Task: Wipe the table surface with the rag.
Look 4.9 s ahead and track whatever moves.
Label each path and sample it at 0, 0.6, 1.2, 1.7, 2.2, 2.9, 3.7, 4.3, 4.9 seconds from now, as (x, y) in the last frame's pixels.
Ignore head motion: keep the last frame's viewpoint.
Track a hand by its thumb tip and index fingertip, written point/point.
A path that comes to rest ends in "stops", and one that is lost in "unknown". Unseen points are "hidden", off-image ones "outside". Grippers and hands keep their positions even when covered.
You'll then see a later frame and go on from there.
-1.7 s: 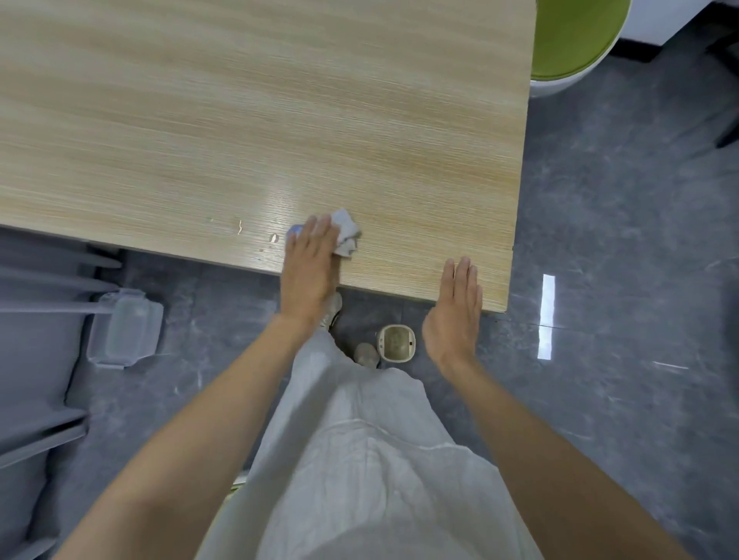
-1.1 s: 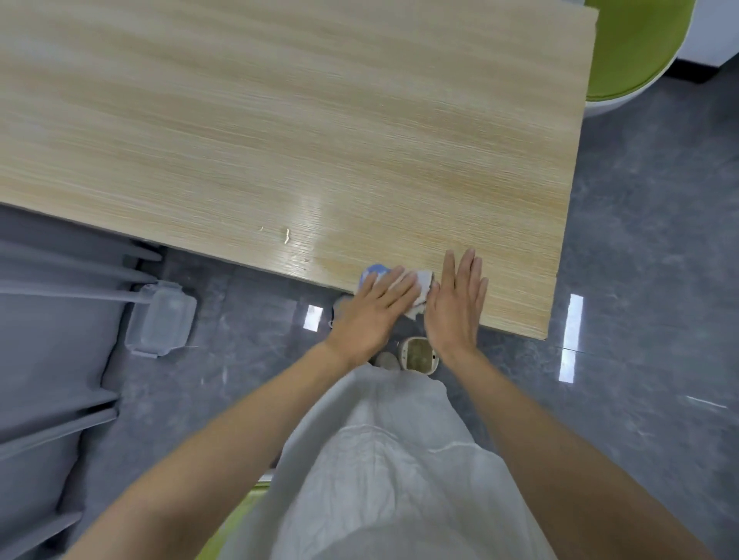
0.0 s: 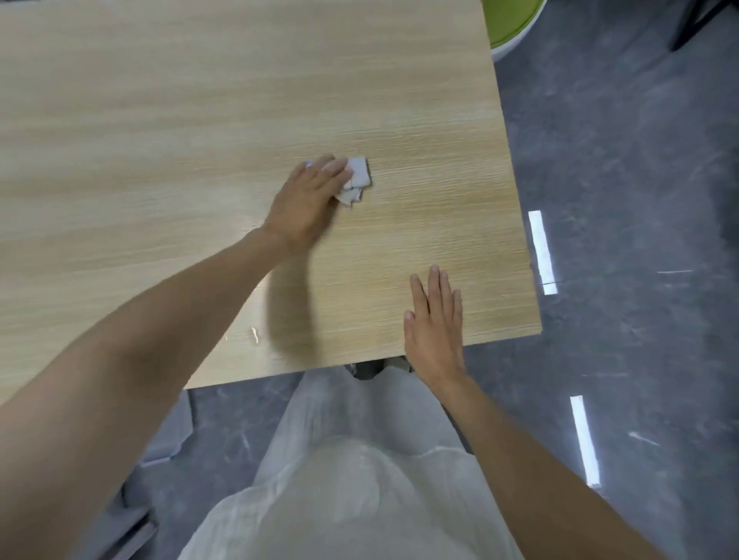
blue and white rag: (344, 179) (345, 152) (353, 147) (300, 69) (267, 20) outside (290, 33) outside (263, 87)
left hand: (318, 199)/(344, 171) (330, 172)/(353, 151) (339, 144)/(358, 145) (283, 88)/(301, 69) (272, 44)/(273, 22) (316, 29)/outside (272, 61)/(291, 32) (150, 25)/outside (240, 109)/(270, 95)
right hand: (413, 309)/(421, 273) (392, 222)/(412, 192) (395, 173)/(407, 139) (387, 114)/(397, 83) (366, 97)/(379, 65) (365, 88)/(378, 67) (292, 109)/(313, 87) (279, 150)/(314, 124) (276, 151)/(316, 137)

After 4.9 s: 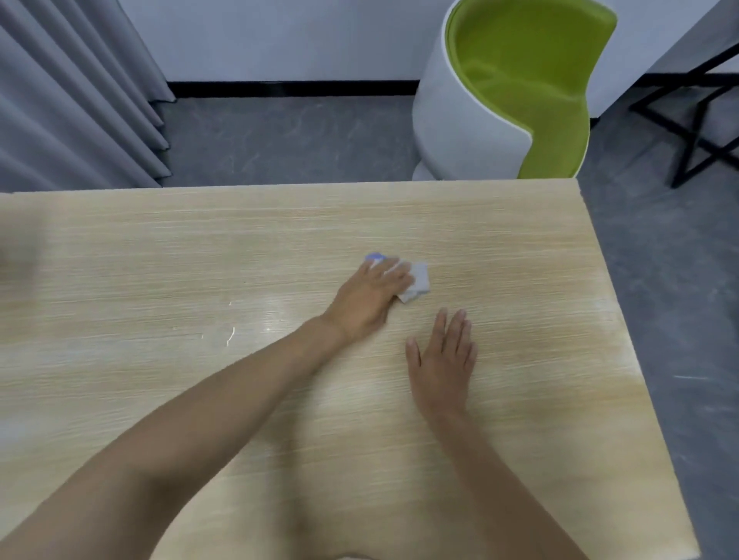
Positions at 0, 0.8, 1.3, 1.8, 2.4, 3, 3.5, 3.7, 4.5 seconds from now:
blue and white rag: (401, 276) (355, 261) (404, 312) (402, 352) (458, 431) (451, 456) (437, 472) (368, 419) (436, 436)
left hand: (378, 296)/(405, 281) (347, 289)/(363, 263) (388, 341)/(414, 320) (384, 383)/(410, 358) (441, 458)/(470, 436) (444, 441)/(465, 447) (440, 457)/(451, 458) (375, 433)/(362, 395) (436, 465)/(450, 431)
right hand: (412, 339)/(444, 320) (446, 410)/(474, 386) (443, 413)/(469, 387) (458, 451)/(481, 416) (477, 497)/(502, 453) (467, 478)/(473, 453) (463, 507)/(441, 490) (477, 513)/(458, 492) (455, 497)/(479, 449)

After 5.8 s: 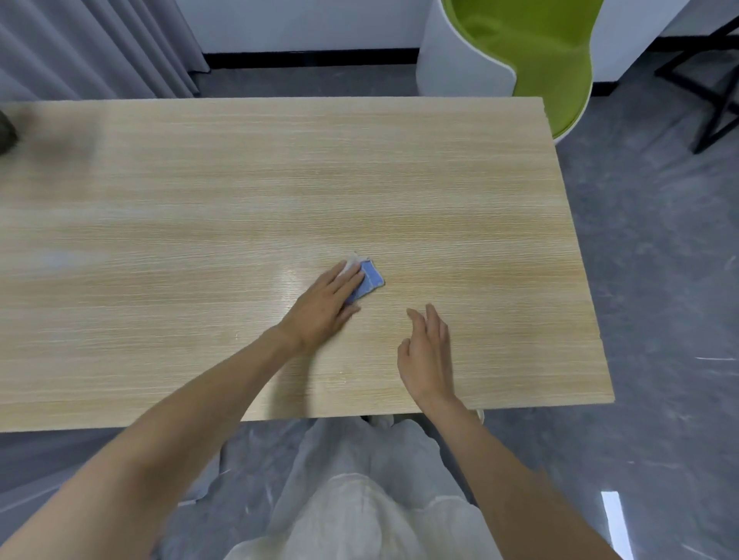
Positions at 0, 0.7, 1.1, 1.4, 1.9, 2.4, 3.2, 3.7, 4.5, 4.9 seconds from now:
blue and white rag: (361, 279) (350, 251) (359, 272) (408, 332) (400, 348) (374, 342) (413, 386) (338, 380) (313, 378) (251, 321)
left hand: (354, 302)/(357, 273) (356, 267)/(354, 240) (342, 280)/(353, 256) (394, 347)/(413, 327) (372, 360)/(395, 342) (345, 356)/(366, 335) (391, 415)/(408, 384) (314, 407)/(325, 376) (282, 403)/(304, 371) (233, 352)/(244, 320)
right hand: (413, 338)/(414, 307) (403, 339)/(436, 308) (396, 345)/(429, 308) (407, 349)/(438, 315) (414, 364)/(436, 331) (427, 364)/(436, 330) (428, 365)/(442, 332) (373, 379)/(380, 341) (345, 374)/(361, 338) (313, 361)/(336, 329)

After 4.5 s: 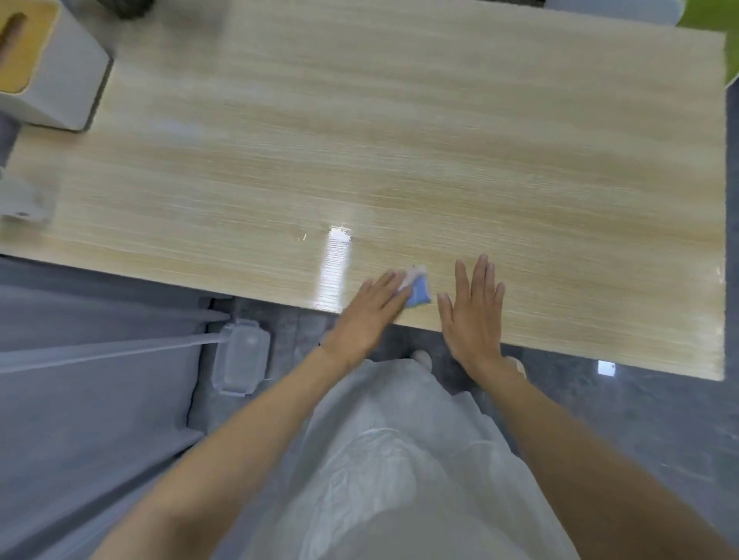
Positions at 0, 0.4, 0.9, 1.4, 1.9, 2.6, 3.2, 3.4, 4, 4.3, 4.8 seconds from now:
blue and white rag: (413, 288) (358, 222) (374, 256) (381, 237) (393, 186) (405, 108) (414, 115) (360, 14) (434, 36) outside outside
left hand: (381, 304)/(405, 280) (336, 249)/(353, 220) (340, 255)/(370, 251) (356, 233)/(384, 229) (361, 180)/(387, 175) (405, 127)/(418, 120) (386, 118)/(406, 110) (358, 6)/(355, 2) (433, 31)/(442, 36) outside outside
right hand: (445, 291)/(465, 261) (415, 272)/(442, 246) (407, 266)/(435, 241) (407, 265)/(436, 242) (410, 256)/(439, 237) (433, 177)/(455, 153) (441, 119)/(457, 95) (440, 108)/(453, 81) (440, 91)/(458, 67) stops

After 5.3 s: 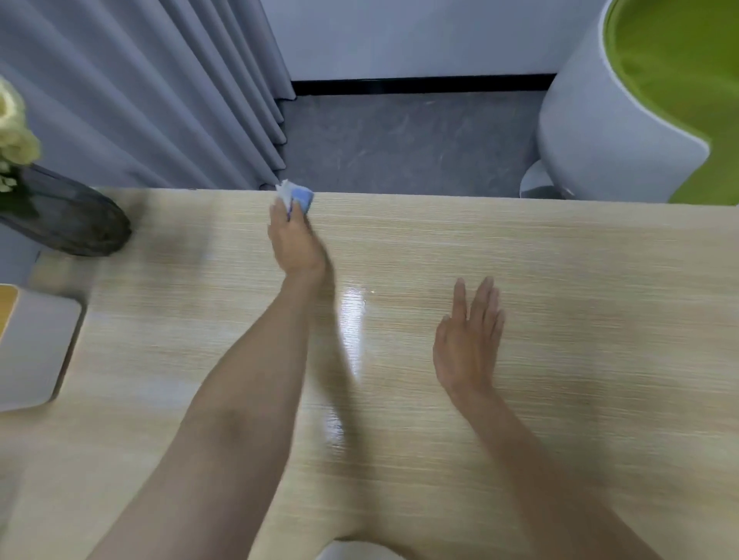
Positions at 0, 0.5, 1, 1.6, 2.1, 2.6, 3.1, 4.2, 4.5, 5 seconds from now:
blue and white rag: (294, 199) (258, 196) (312, 214) (346, 300) (286, 298) (244, 317) (256, 353) (301, 392) (294, 440) (272, 483)
left hand: (293, 203)/(292, 200) (265, 201)/(263, 197) (331, 231)/(322, 212) (319, 324)/(333, 300) (278, 316)/(283, 289) (254, 331)/(253, 305) (276, 375)/(263, 343) (295, 419)/(276, 404) (293, 449)/(279, 437) (229, 455)/(244, 469)
right hand: (451, 318)/(465, 282) (390, 323)/(406, 288) (392, 323)/(406, 286) (393, 325)/(406, 286) (395, 327)/(405, 288) (390, 395)/(403, 353) (397, 420)/(408, 376) (373, 446)/(391, 401) (320, 425)/(319, 416) (302, 461)/(311, 440)

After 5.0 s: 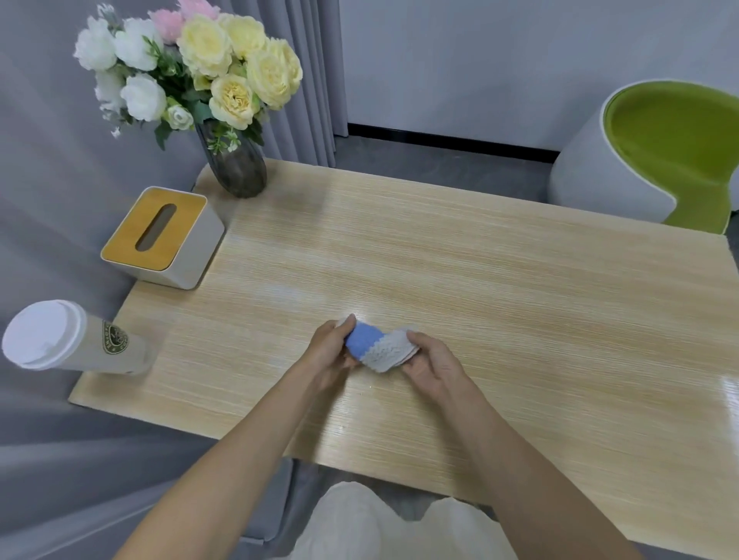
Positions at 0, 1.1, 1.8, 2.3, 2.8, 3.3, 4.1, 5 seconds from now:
blue and white rag: (380, 346) (359, 383) (375, 351) (337, 296) (329, 332) (360, 383) (281, 414) (300, 440)
left hand: (358, 316)/(366, 329) (343, 381)/(342, 380) (371, 343)/(357, 342) (344, 301)/(331, 298) (324, 350)/(329, 337) (353, 394)/(358, 383) (284, 430)/(283, 412) (311, 461)/(316, 427)
right hand: (404, 334)/(403, 330) (362, 383)/(369, 379) (422, 360)/(427, 341) (423, 380)/(437, 347) (419, 400)/(439, 365) (423, 422)/(442, 389) stops

